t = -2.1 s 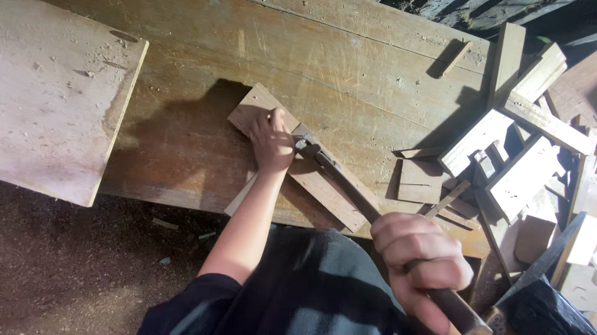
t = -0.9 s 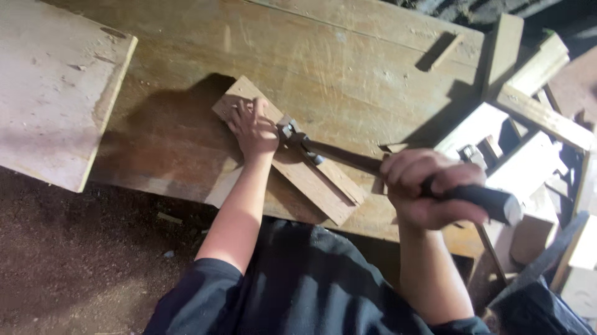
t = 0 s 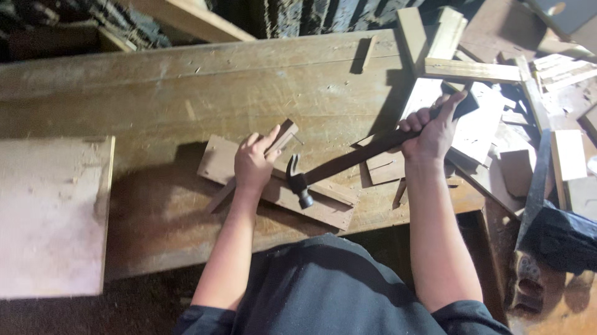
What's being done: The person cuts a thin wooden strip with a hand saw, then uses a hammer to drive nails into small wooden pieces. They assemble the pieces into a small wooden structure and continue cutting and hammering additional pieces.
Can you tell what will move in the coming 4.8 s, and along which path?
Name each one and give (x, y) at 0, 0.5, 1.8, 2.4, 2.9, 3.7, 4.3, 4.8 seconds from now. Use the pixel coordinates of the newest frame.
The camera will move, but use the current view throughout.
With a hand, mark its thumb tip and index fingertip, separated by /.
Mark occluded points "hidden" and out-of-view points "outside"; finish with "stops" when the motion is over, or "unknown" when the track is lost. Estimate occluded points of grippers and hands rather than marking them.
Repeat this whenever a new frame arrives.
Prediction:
claw hammer with wooden handle: (368, 152) (327, 188) (316, 173) stops
short wooden strip with protruding nail: (257, 163) (318, 187) (420, 233) (416, 227) (418, 221) stops
hand saw with wooden handle: (534, 205) (534, 205) (557, 247) (533, 232) (524, 229) (518, 219) (511, 222) (513, 223)
left hand: (279, 152)/(277, 125) (349, 187)/(364, 161) (445, 255)/(475, 258) (434, 252)/(467, 251) (439, 236)/(460, 234) (459, 225)/(453, 215) (458, 225)/(449, 218) (439, 243)/(454, 228)
right hand: (468, 94)/(439, 104) (389, 171)/(382, 171) (494, 317)/(498, 303) (486, 311)/(487, 298) (490, 314)/(492, 298) (485, 315)/(490, 296) (484, 316)/(487, 297) (489, 316)/(494, 298)

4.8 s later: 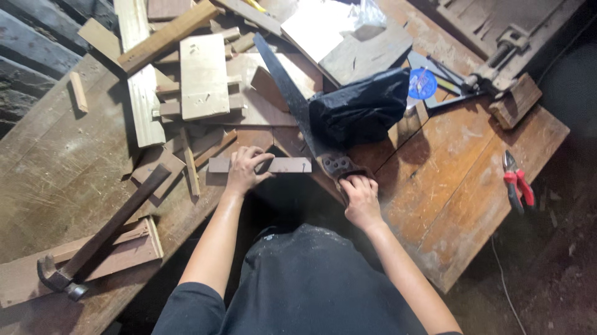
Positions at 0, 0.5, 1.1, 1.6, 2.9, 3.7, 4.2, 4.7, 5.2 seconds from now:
short wooden strip with protruding nail: (260, 165) (264, 168) (259, 173) (252, 184) stops
long thin two-layer wooden strip: (247, 12) (247, 12) (247, 12) (247, 12) (247, 12) (216, 41) (221, 41) (210, 37) (191, 50)
hand saw with wooden handle: (302, 114) (304, 115) (295, 118) (271, 114) stops
white and grey L-shaped board: (343, 45) (343, 45) (343, 45) (322, 56) (321, 58) (344, 58) stops
left hand: (273, 178)/(272, 157) (272, 179)/(272, 158) (278, 158)/(278, 136) (309, 77)/(290, 73) (202, 57)/(204, 57) (172, 75)/(161, 58) (234, 74)/(227, 60) (226, 61)/(228, 59) (169, 53)/(177, 46)
right hand: (350, 198)/(341, 182) (345, 192)/(342, 186) (332, 183)/(330, 175) (309, 88)/(314, 71) (295, 73)/(301, 53) (266, 72)/(262, 51) (264, 70)/(259, 53) (256, 56)/(255, 51) (253, 73)/(246, 73)

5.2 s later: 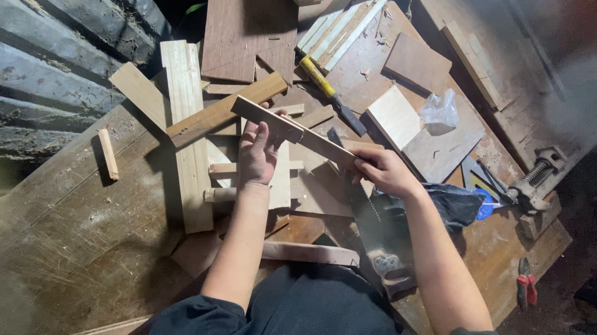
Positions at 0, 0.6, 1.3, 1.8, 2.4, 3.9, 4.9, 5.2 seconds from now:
short wooden strip with protruding nail: (306, 252) (306, 252) (311, 248) (310, 242) (247, 216) (223, 226) stops
long thin two-layer wooden strip: (300, 136) (331, 255) (303, 292) (286, 317) (224, 282) (316, 237) (329, 260) (338, 259)
hand saw with wooden handle: (364, 212) (364, 212) (364, 212) (364, 212) (364, 212) (369, 190) (373, 230) (361, 246)
left hand: (263, 125)/(266, 108) (266, 237)/(264, 228) (254, 283)/(252, 274) (264, 280)/(262, 274) (202, 269)/(201, 260) (289, 250)/(266, 244) (322, 239)/(317, 231) (328, 248)/(318, 233)
right hand: (356, 162)/(343, 155) (408, 256)/(404, 243) (349, 295)/(346, 276) (307, 270)/(296, 256) (234, 251)/(218, 241) (408, 287)/(404, 276) (366, 334)/outside outside

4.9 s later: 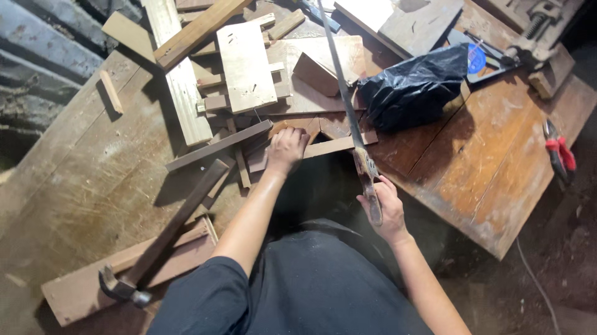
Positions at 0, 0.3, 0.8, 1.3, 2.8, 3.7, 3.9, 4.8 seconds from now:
hand saw with wooden handle: (352, 116) (342, 130) (342, 133) (336, 123) (317, 140) (319, 141) (317, 137) (314, 144)
left hand: (307, 137)/(302, 134) (313, 141)/(303, 134) (321, 160)/(311, 139) (290, 134)/(293, 127) (278, 127)/(283, 124) (308, 135)/(297, 134) (307, 133)/(299, 134) (293, 153)/(302, 144)
right hand: (359, 197)/(366, 192) (343, 212)/(349, 209) (343, 214)/(348, 211) (360, 196)/(364, 194) (324, 200)/(325, 197) stops

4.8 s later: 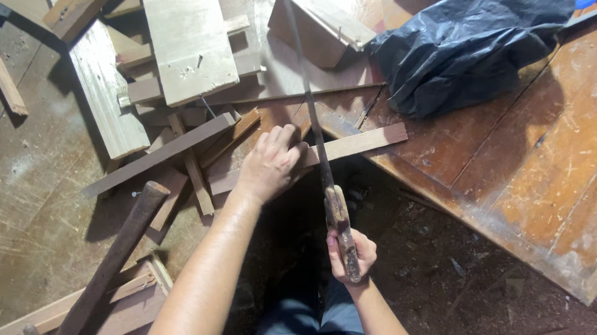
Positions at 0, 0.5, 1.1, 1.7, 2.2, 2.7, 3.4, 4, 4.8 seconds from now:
long thin two-layer wooden strip: (310, 156) (303, 156) (309, 160) (308, 157) (312, 171) (313, 185) (323, 190) (279, 144) (228, 142)
hand saw with wooden handle: (318, 140) (316, 144) (317, 149) (318, 148) (342, 177) (366, 140) (358, 106) (340, 48) (327, 21)
left hand: (288, 162)/(300, 147) (291, 147)/(290, 130) (290, 125)/(277, 94) (286, 119)/(276, 96) (281, 138)/(283, 139) (297, 217)/(285, 213) (334, 190)/(329, 154) (288, 150)/(297, 131) (265, 150)/(255, 105)
right hand: (330, 237)/(333, 233) (334, 248)/(336, 244) (332, 250)/(335, 245) (342, 256)/(344, 251) (395, 246)/(390, 235) (423, 210)/(413, 197) (467, 178)/(437, 173) (445, 120)/(424, 113) (381, 110)/(398, 76)

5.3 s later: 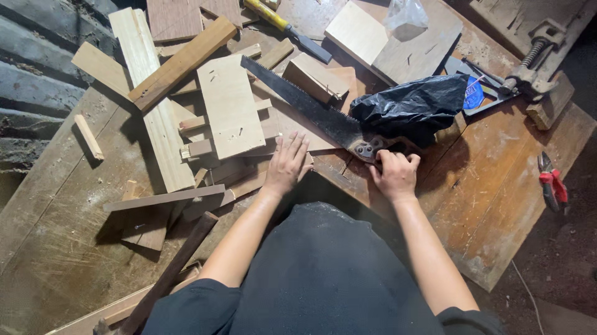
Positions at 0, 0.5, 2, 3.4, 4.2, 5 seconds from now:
hand saw with wooden handle: (325, 119) (361, 100) (373, 101) stops
wide rectangular plywood panel: (285, 116) (285, 116) (276, 118) (311, 149) (315, 216) (328, 208)
pale board with nailed cross slats: (230, 106) (230, 106) (201, 102) (210, 106) stops
left hand: (312, 168)/(306, 140) (313, 167)/(304, 131) (231, 149)/(237, 141) (270, 157)/(284, 144) (278, 218)/(303, 192) (297, 237)/(314, 229)
right hand: (368, 169)/(378, 160) (379, 163)/(384, 167) (322, 162)/(340, 138) (375, 151)/(401, 127) (395, 197)/(401, 182) (415, 212)/(427, 206)

